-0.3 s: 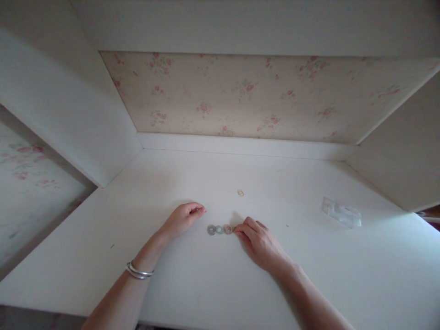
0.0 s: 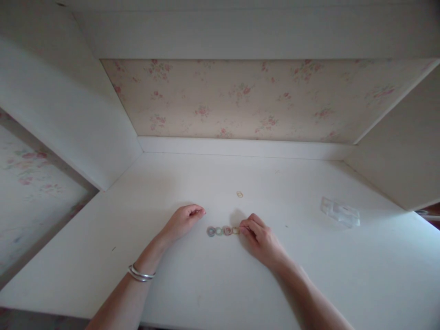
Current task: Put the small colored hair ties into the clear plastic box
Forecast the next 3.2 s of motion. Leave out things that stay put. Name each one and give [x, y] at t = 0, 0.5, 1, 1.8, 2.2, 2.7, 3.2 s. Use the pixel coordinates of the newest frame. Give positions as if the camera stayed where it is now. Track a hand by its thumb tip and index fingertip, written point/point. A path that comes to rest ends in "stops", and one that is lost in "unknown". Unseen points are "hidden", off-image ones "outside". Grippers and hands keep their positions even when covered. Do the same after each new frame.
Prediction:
yellow hair tie: [239, 193] [239, 193] [240, 196] [237, 230] stops
left hand: [205, 211]/[205, 215] [238, 197]/[239, 197] [238, 196]/[238, 198] [234, 231]/[236, 237] [237, 229]/[237, 236] [204, 207]/[203, 209] [205, 210]/[205, 212]
right hand: [244, 228]/[239, 230] [260, 208]/[257, 212] [259, 209]/[255, 213] [259, 209]/[254, 211] [258, 208]/[254, 211] [251, 208]/[248, 203] [246, 207]/[245, 209]

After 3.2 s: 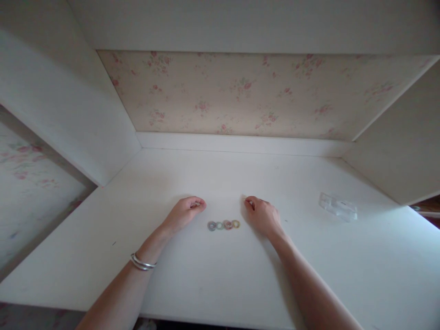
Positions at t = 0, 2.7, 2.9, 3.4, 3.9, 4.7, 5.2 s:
clear plastic compartment box: [338, 208] [301, 189] [246, 187] [210, 200] [213, 201] stops
clear plastic lid: [339, 204] [299, 186] [243, 184] [208, 198] [213, 197] [259, 187] [275, 198]
yellow hair tie: [244, 198] [234, 225] [234, 225] hidden hidden hidden hidden
left hand: [207, 205]/[206, 207] [206, 205]/[206, 200] [213, 212]/[205, 189] [213, 212]/[203, 184] [213, 212]/[207, 185] stops
right hand: [247, 202]/[246, 204] [293, 192]/[297, 184] [243, 196]/[243, 181] [212, 209]/[208, 197] [215, 208]/[215, 198] [268, 189]/[260, 188] [291, 195]/[284, 206]

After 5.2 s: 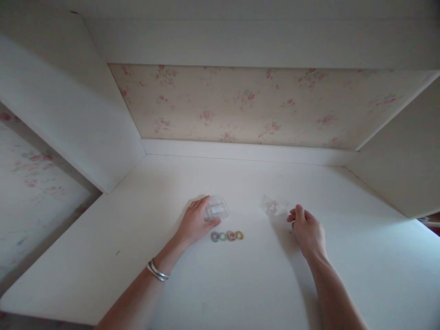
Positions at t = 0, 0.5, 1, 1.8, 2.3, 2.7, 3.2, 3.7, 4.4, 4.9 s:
clear plastic compartment box: [217, 209] [219, 210] [219, 210] [228, 212] stops
clear plastic lid: [279, 209] [287, 219] stops
purple hair tie: hidden hidden hidden hidden [216, 238] [215, 236] [217, 235] [227, 207] [226, 211] [226, 211]
left hand: [217, 220]/[211, 197] [218, 222]/[213, 198] [211, 219]/[213, 204] [210, 219]/[224, 210] [215, 229]/[221, 227] [216, 241]/[221, 239] [218, 237]/[220, 238] [224, 209]/[226, 209] [208, 224]/[211, 219] [208, 222]/[212, 222]
right hand: [296, 207]/[288, 217] [299, 216]/[297, 225] [305, 217]/[301, 222] [253, 224]/[248, 225] [253, 226]/[248, 227] [252, 226]/[247, 228] [251, 226]/[247, 227] [254, 222]/[248, 226] [230, 243]/[225, 239] [221, 239]/[216, 243]

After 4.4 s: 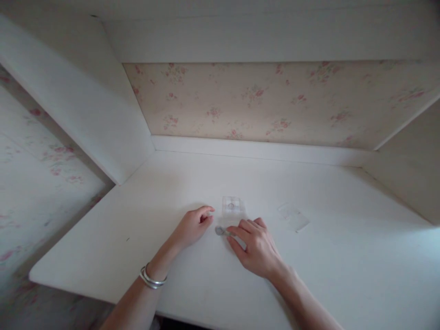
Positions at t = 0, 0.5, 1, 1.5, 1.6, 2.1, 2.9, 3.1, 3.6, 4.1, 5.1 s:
blue-gray hair tie: [219, 230] [217, 230] [234, 205] [231, 205] hidden hidden hidden hidden hidden hidden hidden
blue-gray hair tie: hidden hidden [218, 230] [219, 230] [219, 230] [226, 204] [231, 203] [231, 203] [231, 203] hidden hidden
teal hair tie: hidden hidden hidden hidden hidden [220, 230] [220, 230] [220, 228] [224, 219] [237, 198] [231, 203]
left hand: [213, 218]/[216, 213] [213, 215]/[217, 215] [216, 234]/[221, 233] [217, 233]/[220, 234] [218, 231]/[220, 233] [224, 203]/[224, 204] [215, 204]/[216, 205] [219, 207]/[221, 209] [218, 209]/[221, 211] [221, 232]/[223, 229] [220, 214]/[222, 216]
right hand: [233, 237]/[228, 232] [224, 232]/[219, 235] [237, 207]/[233, 206] [241, 199]/[239, 199] [247, 200]/[244, 201] [251, 203]/[245, 204] [224, 234]/[222, 231] [224, 232]/[226, 236] [229, 221]/[225, 224] [241, 200]/[237, 200] [247, 202]/[243, 203]

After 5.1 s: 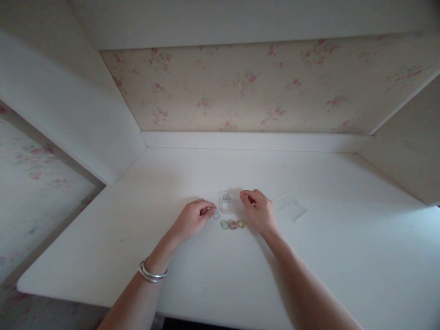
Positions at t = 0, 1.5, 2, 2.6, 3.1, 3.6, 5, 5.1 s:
clear plastic compartment box: [230, 201] [230, 201] [230, 201] [230, 201] [230, 201] [227, 207] stops
teal hair tie: [216, 215] [214, 216] [231, 196] [227, 197] [227, 197] hidden hidden hidden
green hair tie: [224, 225] [224, 225] [224, 225] [224, 225] [226, 224] [224, 216] [228, 202] hidden
left hand: [215, 209]/[218, 211] [211, 206]/[216, 205] [214, 205]/[217, 206] [221, 218]/[223, 217] [225, 226]/[225, 229] [224, 217]/[225, 219] [217, 210]/[218, 215] [215, 208]/[217, 212]
right hand: [243, 195]/[239, 196] [219, 218]/[219, 223] [234, 196]/[230, 197] [237, 195]/[235, 196] [246, 195]/[241, 201] [240, 200]/[239, 210] [231, 230]/[231, 238] [230, 230]/[229, 238]

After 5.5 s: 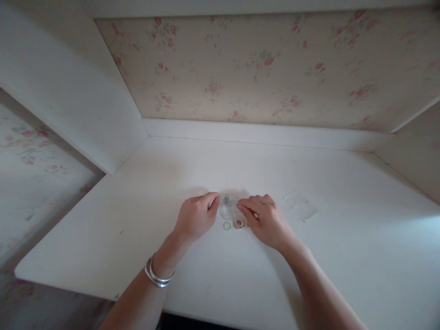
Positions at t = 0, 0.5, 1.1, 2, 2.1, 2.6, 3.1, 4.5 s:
light green hair tie: [227, 225] [227, 223] [231, 229] [241, 200] stops
pink hair tie: [239, 224] [239, 224] [239, 224] [239, 224] [239, 224] [239, 224] [232, 210] hidden
left hand: [219, 199]/[221, 203] [228, 226]/[229, 228] [229, 230]/[229, 233] [238, 214]/[236, 217] [242, 222]/[240, 225] [239, 227]/[240, 227] [233, 215]/[234, 216] [229, 209]/[228, 210]
right hand: [243, 207]/[238, 210] [249, 194]/[245, 195] [256, 190]/[251, 191] [256, 190]/[250, 192] [256, 190]/[250, 192] [253, 207]/[248, 207] [249, 218]/[244, 220] [246, 228]/[238, 228]

